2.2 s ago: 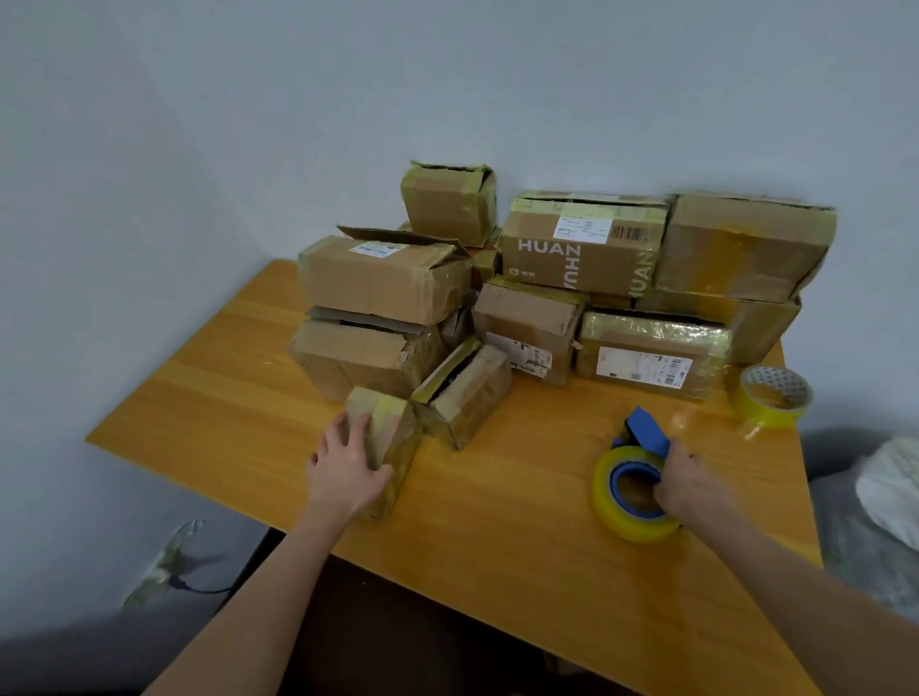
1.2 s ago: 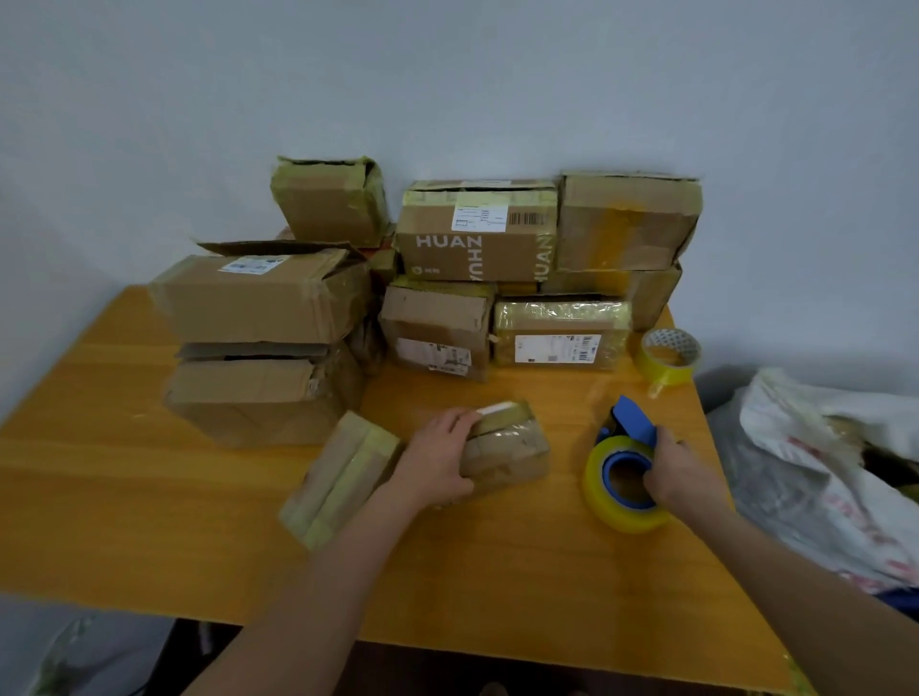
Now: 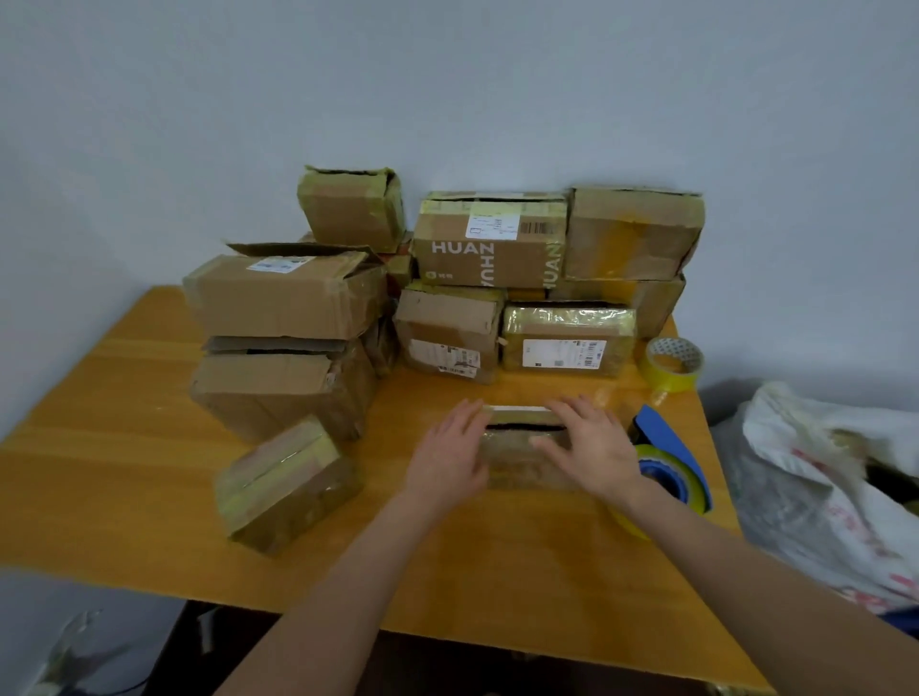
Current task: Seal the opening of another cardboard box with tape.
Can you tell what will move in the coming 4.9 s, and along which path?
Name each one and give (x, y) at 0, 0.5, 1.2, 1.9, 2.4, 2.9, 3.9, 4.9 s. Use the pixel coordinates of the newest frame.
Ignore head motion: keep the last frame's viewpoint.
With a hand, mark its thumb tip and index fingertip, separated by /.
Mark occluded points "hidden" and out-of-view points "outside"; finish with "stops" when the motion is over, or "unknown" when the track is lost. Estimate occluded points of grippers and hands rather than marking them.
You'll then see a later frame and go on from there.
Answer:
small cardboard box with white label strip: (520, 446) (533, 449) (529, 484) (522, 498) stops
blue tape dispenser with yellow roll: (663, 471) (649, 481) (617, 432) (552, 441) (555, 442) (576, 424) (607, 414) (613, 431)
left hand: (491, 460)/(494, 401) (503, 468)/(524, 412) (493, 502)/(508, 448) (486, 431)/(489, 433) (485, 432)/(494, 435) (490, 413)/(498, 411) (558, 359)/(554, 380) (555, 392)/(563, 391)
right hand: (529, 435)/(545, 395) (659, 490)/(688, 498) (603, 446)/(615, 397) (568, 469)/(554, 404) (569, 471)/(556, 405) (585, 446)/(570, 391) (626, 416)/(591, 382) (633, 424)/(602, 400)

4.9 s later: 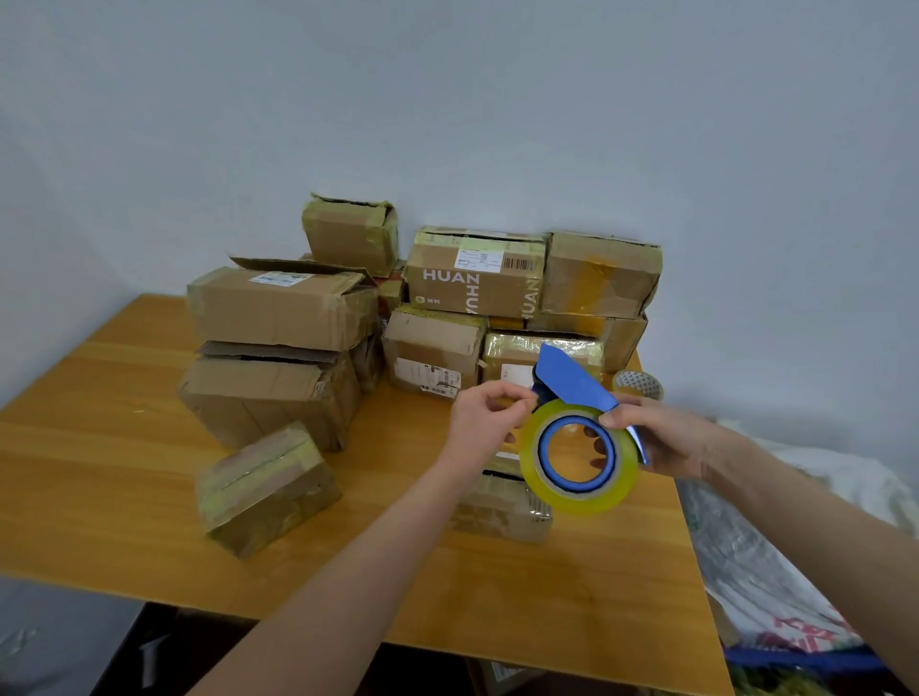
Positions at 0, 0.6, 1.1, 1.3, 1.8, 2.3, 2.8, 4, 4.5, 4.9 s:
blue tape dispenser with yellow roll: (579, 435) (577, 444) (567, 436) (560, 425) (558, 435) (549, 433) (541, 427) (565, 436) (565, 437) (546, 429)
left hand: (530, 403)/(538, 401) (535, 405)/(531, 405) (516, 406)/(514, 404) (527, 399)/(506, 393) (493, 405)/(493, 403) (476, 417)/(484, 420) (454, 376)/(493, 404) (469, 410)/(471, 411) (456, 414)/(458, 411) (444, 439)/(447, 441)
right hand: (597, 432)/(572, 415) (581, 447)/(579, 421) (567, 434)/(569, 404) (559, 429)/(565, 398) (560, 439)/(556, 404) (560, 448)/(547, 404) (547, 441)/(539, 394) (576, 450)/(565, 411) (572, 448)/(563, 409) (543, 442)/(549, 402)

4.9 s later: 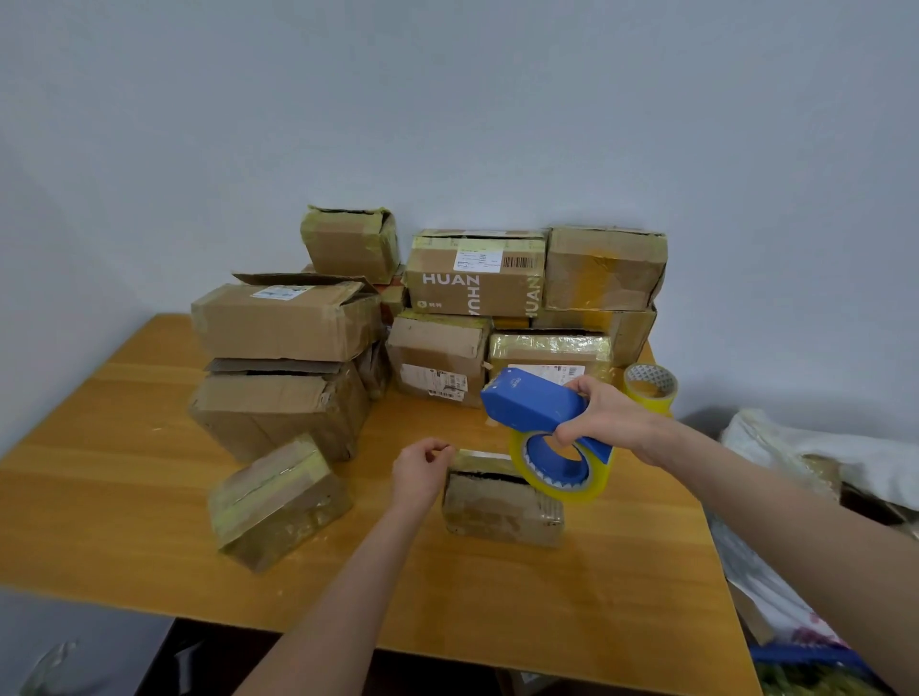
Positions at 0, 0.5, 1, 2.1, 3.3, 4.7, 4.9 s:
blue tape dispenser with yellow roll: (551, 432) (546, 441) (557, 427) (556, 426) (559, 441) (553, 466) (554, 465)
left hand: (450, 445)/(453, 447) (461, 449)/(442, 447) (498, 405)/(505, 413) (473, 403)/(481, 417) (458, 422)/(463, 427) (455, 465)/(444, 430) (491, 508)/(482, 451)
right hand: (548, 446)/(553, 404) (541, 453)/(549, 415) (565, 444)/(556, 403) (572, 451)/(553, 396) (569, 465)/(557, 407) (540, 479)/(542, 430) (535, 483)/(541, 430)

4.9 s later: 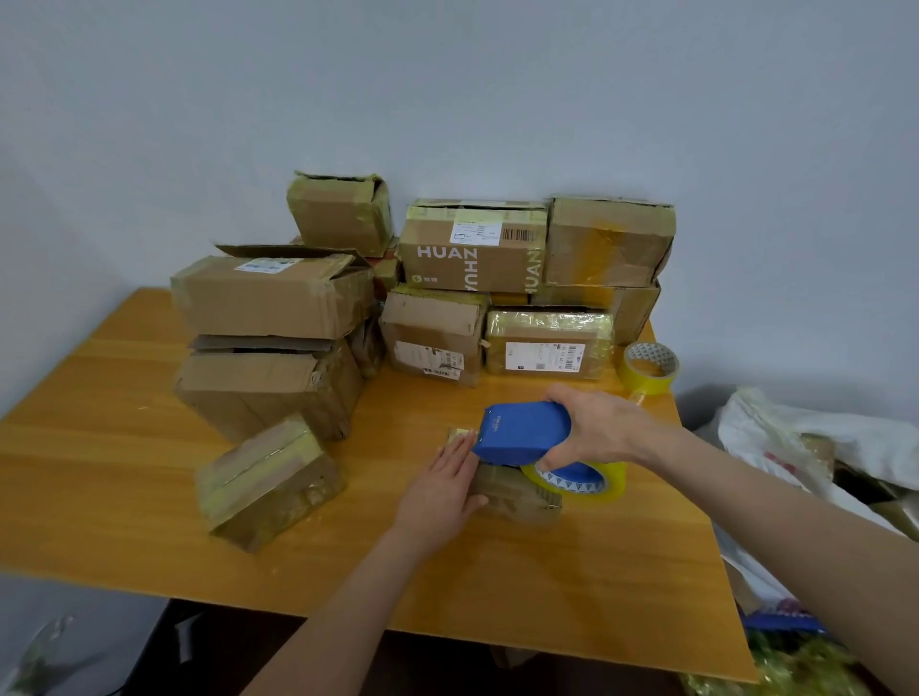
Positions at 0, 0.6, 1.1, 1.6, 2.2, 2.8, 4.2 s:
small cardboard box with white label strip: (503, 479) (503, 475) (490, 473) (490, 472) (481, 471) (475, 471) (481, 457)
blue tape dispenser with yellow roll: (553, 446) (604, 454) (591, 475) (614, 476) (603, 495) (622, 499) (612, 458)
left hand: (487, 488)/(478, 432) (476, 483)/(477, 433) (494, 491)/(498, 438) (491, 489)/(502, 444) (537, 508)/(530, 443) (512, 503)/(518, 445) (524, 489)/(531, 449)
right hand: (533, 465)/(539, 411) (591, 470)/(575, 420) (578, 500)/(580, 443) (616, 497)/(594, 439) (596, 519)/(589, 457) (623, 519)/(604, 463) (593, 462)/(597, 431)

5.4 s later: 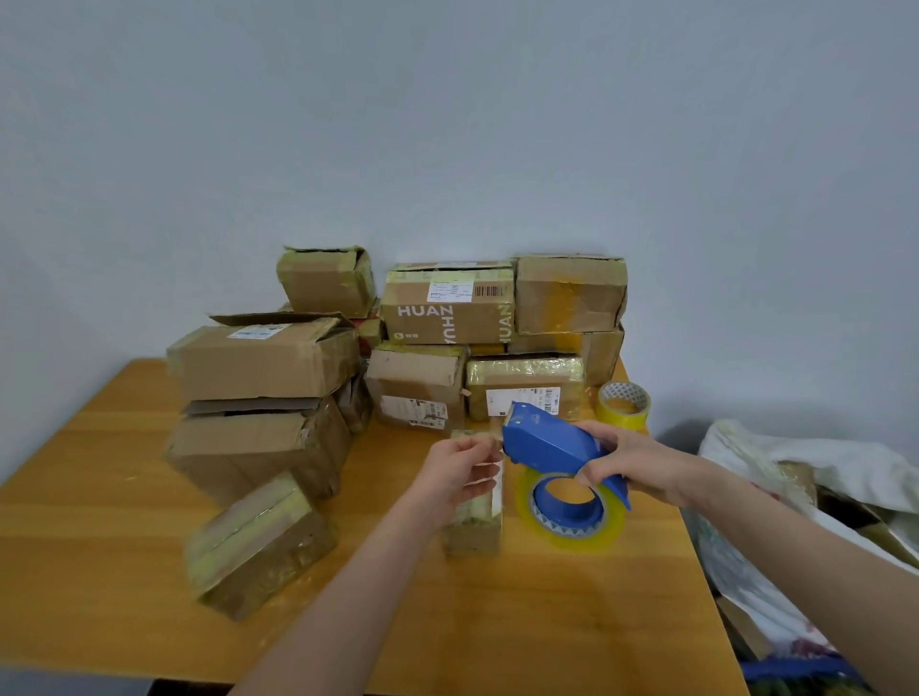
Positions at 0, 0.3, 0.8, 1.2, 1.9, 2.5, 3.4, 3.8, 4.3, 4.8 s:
small cardboard box with white label strip: (475, 502) (475, 502) (475, 502) (475, 502) (475, 502) (475, 502) (475, 502) (474, 484) stops
blue tape dispenser with yellow roll: (566, 474) (561, 477) (549, 479) (539, 483) (549, 503) (574, 519) (559, 530) (562, 529) (584, 536) (573, 540)
left hand: (491, 441)/(502, 450) (479, 432)/(492, 456) (475, 458)/(474, 462) (456, 459)/(460, 465) (410, 485)/(413, 498) (401, 502)/(403, 519) (413, 519)/(412, 509) (461, 550)/(479, 491) stops
right hand: (576, 490)/(548, 444) (571, 491)/(543, 443) (558, 499)/(534, 449) (536, 507)/(522, 452) (552, 527)/(532, 467) (575, 540)/(552, 484) (558, 553)/(544, 501) (561, 557)/(550, 509) (585, 559)/(568, 516) (554, 554)/(548, 518)

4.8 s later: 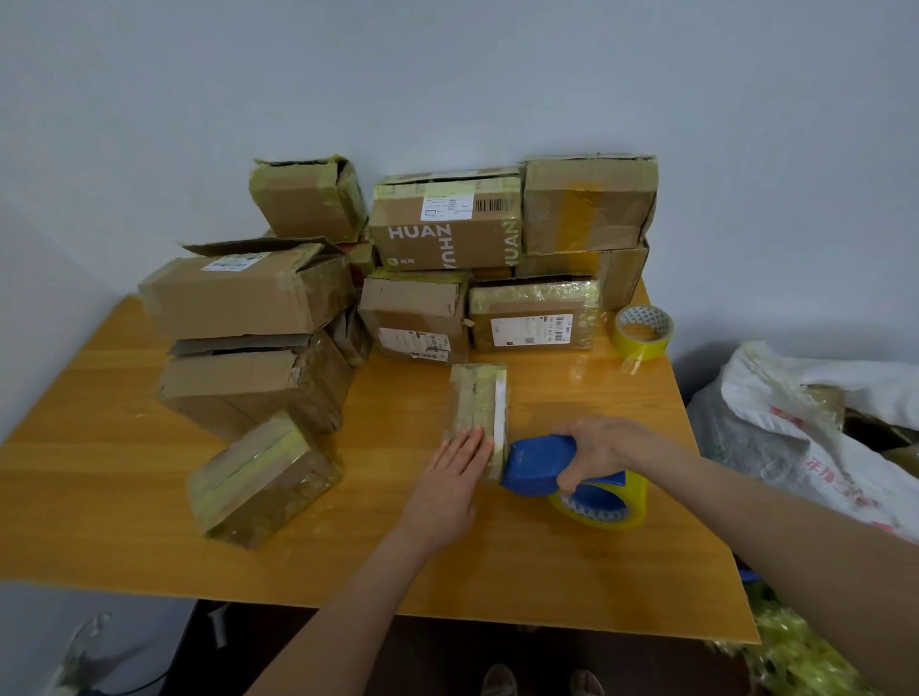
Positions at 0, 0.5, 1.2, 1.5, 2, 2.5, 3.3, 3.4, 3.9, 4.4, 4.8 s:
small cardboard box with white label strip: (477, 422) (479, 420) (477, 423) (478, 422) (478, 421) (476, 420) (481, 458) (478, 455) (470, 416) stops
blue tape dispenser with yellow roll: (580, 478) (592, 452) (597, 456) (612, 450) (612, 450) (612, 450) (607, 457) (606, 457) (597, 458) (576, 417) (558, 432)
left hand: (470, 488)/(488, 427) (498, 447)/(445, 401) (427, 452)/(415, 432) (451, 445)/(441, 424) (454, 468)/(443, 425) (455, 468)/(444, 432) (467, 439)/(455, 398) (517, 471)/(470, 417) (468, 459)/(493, 422) (470, 386)/(474, 398) (481, 400)/(489, 405)
right hand: (559, 491)/(554, 454) (569, 434)/(584, 421) (606, 425)/(619, 454) (495, 449)/(508, 420) (492, 459)/(501, 426) (488, 466)/(506, 425) (607, 448)/(643, 413) (604, 463)/(639, 439) (597, 460)/(614, 440) (591, 447)/(573, 399) (581, 468)/(554, 413)

